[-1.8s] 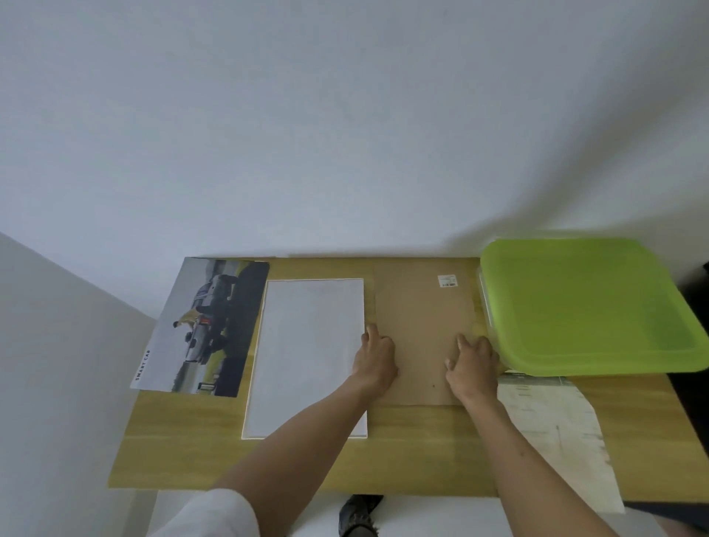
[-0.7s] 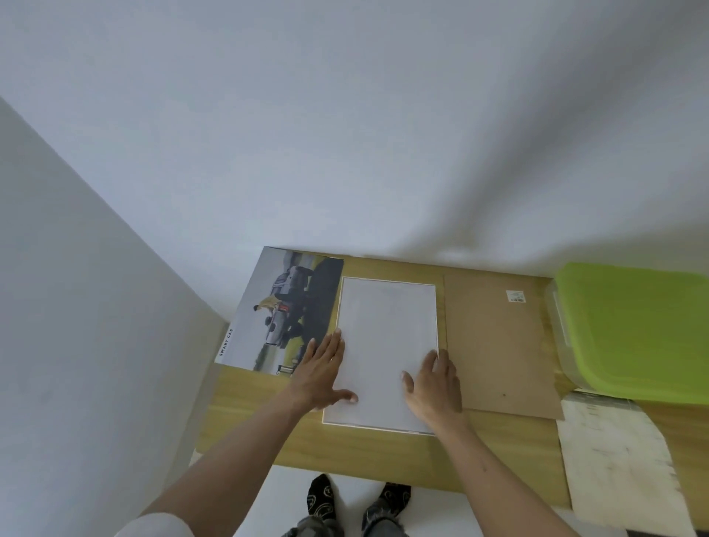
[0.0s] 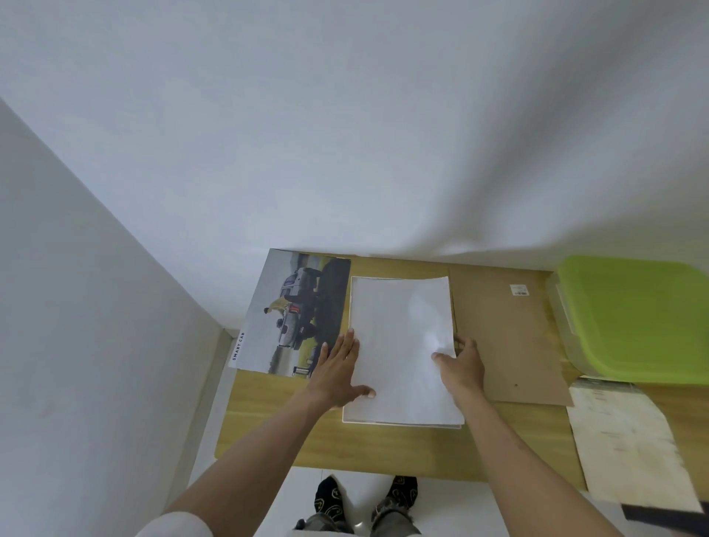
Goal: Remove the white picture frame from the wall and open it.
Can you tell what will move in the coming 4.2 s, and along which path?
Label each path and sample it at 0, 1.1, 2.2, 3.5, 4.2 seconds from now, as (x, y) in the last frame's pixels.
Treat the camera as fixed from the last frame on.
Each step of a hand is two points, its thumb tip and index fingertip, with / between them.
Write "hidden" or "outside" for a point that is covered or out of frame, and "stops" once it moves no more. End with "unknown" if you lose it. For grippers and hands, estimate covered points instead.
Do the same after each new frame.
white paper sheet: (402, 350) (424, 387) (653, 455) (666, 441) (638, 424)
left hand: (375, 388)/(354, 333) (369, 355)/(378, 344) (584, 410)/(575, 400) (626, 443)/(608, 410) (466, 367)/(453, 349)
right hand: (437, 356)/(450, 341) (491, 357)/(498, 335) outside (701, 454)/(708, 430) (528, 385)/(521, 371)

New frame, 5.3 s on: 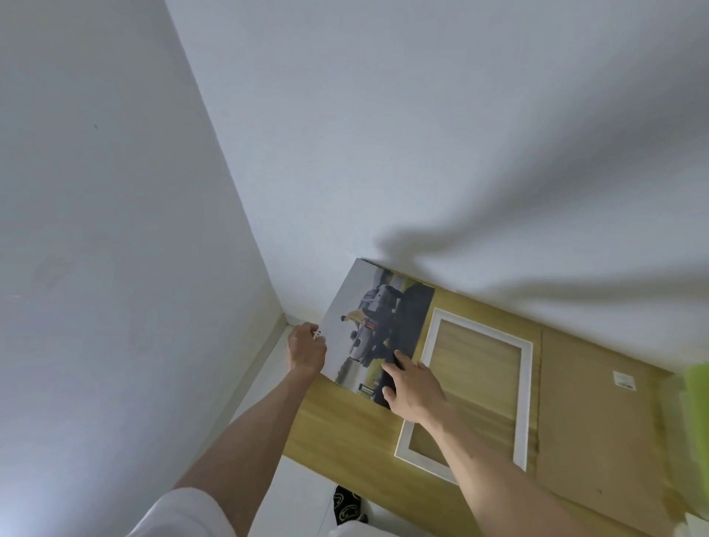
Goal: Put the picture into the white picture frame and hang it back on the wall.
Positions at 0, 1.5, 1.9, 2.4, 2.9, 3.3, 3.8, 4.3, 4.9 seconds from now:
large brown backing board: (602, 426) (602, 426) (602, 426) (602, 426) (602, 426) (602, 426) (602, 426) (602, 426) (591, 410)
picture of man and silver truck: (373, 330) (485, 367) (474, 403) (473, 403) (471, 400) (467, 397) stops
left hand: (317, 339)/(315, 333) (432, 344)/(434, 349) (423, 378)/(433, 375) (430, 372)/(428, 363) (421, 367)/(430, 358) (418, 362)/(426, 344) (495, 385)/(498, 374) (571, 441)/(548, 419) (553, 419)/(557, 401)
right hand: (385, 383)/(384, 357) (535, 379)/(537, 359) (528, 421)/(527, 402) (513, 420)/(524, 398) (511, 416)/(524, 394) (505, 412)/(520, 391) (581, 432)/(596, 417) (644, 478)/(657, 465) (644, 459)/(644, 451)

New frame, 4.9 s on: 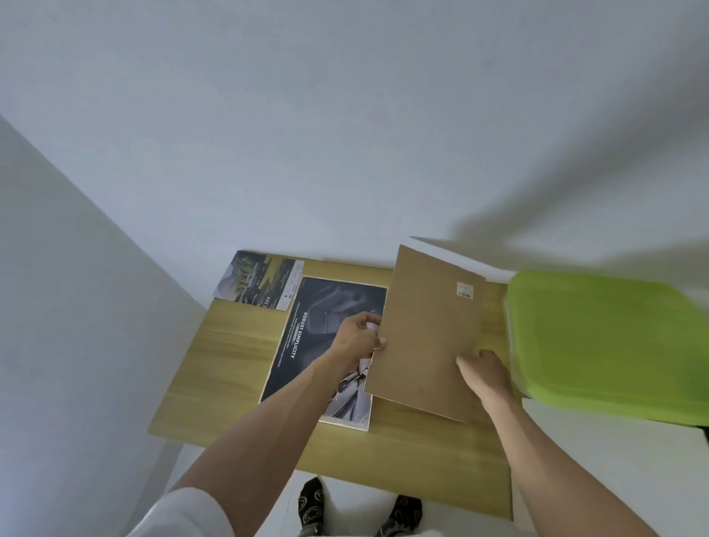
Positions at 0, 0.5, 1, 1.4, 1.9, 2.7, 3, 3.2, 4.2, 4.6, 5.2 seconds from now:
large white picture frame: (328, 348) (328, 348) (328, 348) (328, 348) (328, 348) (328, 348) (328, 348) (328, 348) (330, 294) (394, 212) (453, 155)
large brown backing board: (429, 332) (338, 330) (333, 346) (332, 352) (331, 352) (334, 351) (333, 349) (333, 349) (343, 291) hidden hidden
picture of man and silver truck: (325, 341) (325, 341) hidden hidden hidden hidden hidden hidden hidden hidden (456, 156)
left hand: (381, 345)/(384, 329) (280, 349)/(288, 320) (270, 377)/(283, 346) (276, 380)/(278, 363) (274, 379)/(268, 367) (285, 362)/(300, 309) (286, 376)/(300, 310) (293, 364)/(287, 317) (278, 288)/(280, 283) (354, 272)/(358, 277) outside
right hand: (463, 360)/(475, 355) (369, 373)/(381, 344) (369, 388)/(375, 362) (365, 392)/(375, 363) (376, 385)/(380, 376) (363, 383)/(367, 319) (364, 381)/(369, 318) (367, 376)/(372, 345) (377, 299)/(406, 279) (372, 184)/(407, 177) outside

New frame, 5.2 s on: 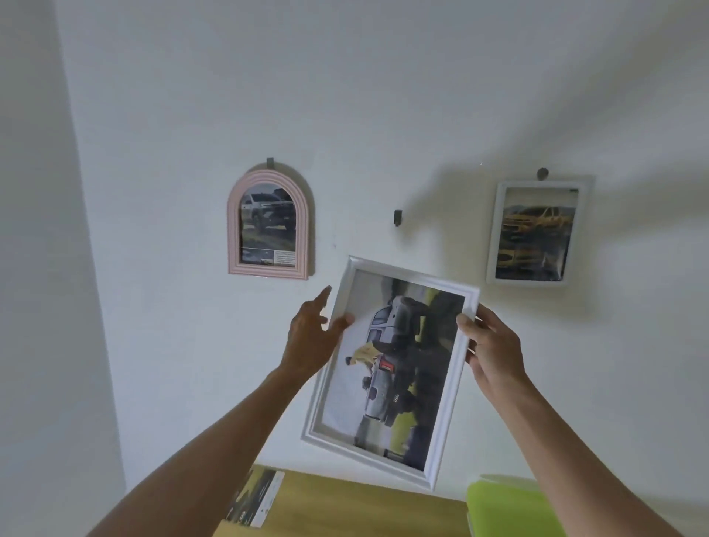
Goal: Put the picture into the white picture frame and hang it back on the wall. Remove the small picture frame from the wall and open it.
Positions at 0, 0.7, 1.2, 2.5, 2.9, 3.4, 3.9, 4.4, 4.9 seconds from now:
large white picture frame: (393, 371) (393, 298) (389, 287) stops
picture of man and silver truck: (393, 371) (393, 298) (389, 287) stops
left hand: (349, 315)/(333, 289) (352, 255)/(347, 255) (350, 250)/(343, 246) (348, 243)/(342, 238) (347, 240)/(339, 234) (347, 236)/(335, 224) (431, 245)/(418, 211) (501, 226)/(483, 213) (504, 233)/(501, 225)
right hand: (459, 318)/(461, 305) (438, 247)/(448, 232) (430, 241)/(442, 225) (429, 246)/(440, 237) (430, 247)/(446, 234) (433, 248)/(451, 235) (483, 232)/(505, 209) (569, 228)/(595, 214) (579, 237)/(583, 227)

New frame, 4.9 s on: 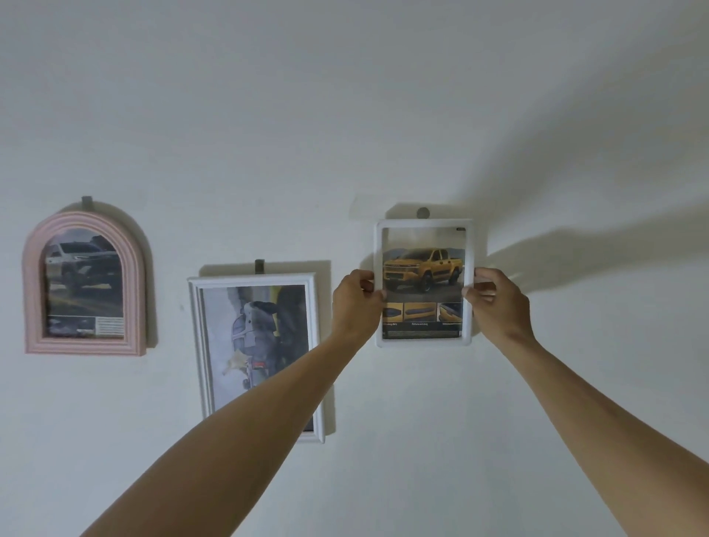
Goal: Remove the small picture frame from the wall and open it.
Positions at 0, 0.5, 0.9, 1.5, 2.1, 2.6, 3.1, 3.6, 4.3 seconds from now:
small white picture frame: (423, 282) (362, 308) (237, 420) outside outside outside outside outside outside
yellow truck picture with printed reverse: (423, 282) (362, 308) (237, 420) outside hidden hidden hidden hidden hidden
left hand: (379, 290)/(378, 280) (315, 320)/(311, 306) (182, 427)/(183, 416) outside outside outside outside outside outside
right hand: (468, 290)/(472, 278) (411, 316)/(415, 293) (279, 429)/(286, 405) outside outside outside outside outside outside

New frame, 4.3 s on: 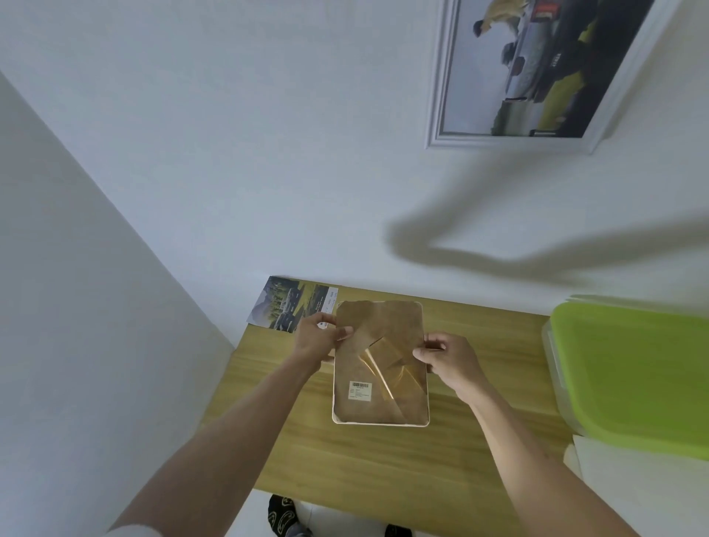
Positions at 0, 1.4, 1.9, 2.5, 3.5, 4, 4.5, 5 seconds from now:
small white picture frame: (380, 362) (382, 392) (380, 370) (377, 371) (374, 372) (370, 371) (370, 371) (374, 380)
yellow truck picture with printed reverse: hidden (378, 415) (374, 367) (376, 371) (374, 372) (370, 371) (371, 367) (376, 362)
small brown backing board with stand: (380, 362) (391, 351) (426, 343) (488, 375) (497, 376) stops
left hand: (353, 332)/(341, 328) (367, 356)/(365, 327) (346, 380)/(346, 331) (342, 388)/(341, 343) (348, 386)/(344, 374) (349, 387)/(342, 372) (347, 378)/(344, 357) (350, 373)/(340, 348)
right hand: (415, 352)/(413, 347) (431, 375)/(425, 361) (463, 362)/(459, 346) (520, 387)/(528, 376) (403, 388)/(409, 374) (383, 391)/(409, 373) (387, 390)/(408, 371) (405, 367)/(416, 363)

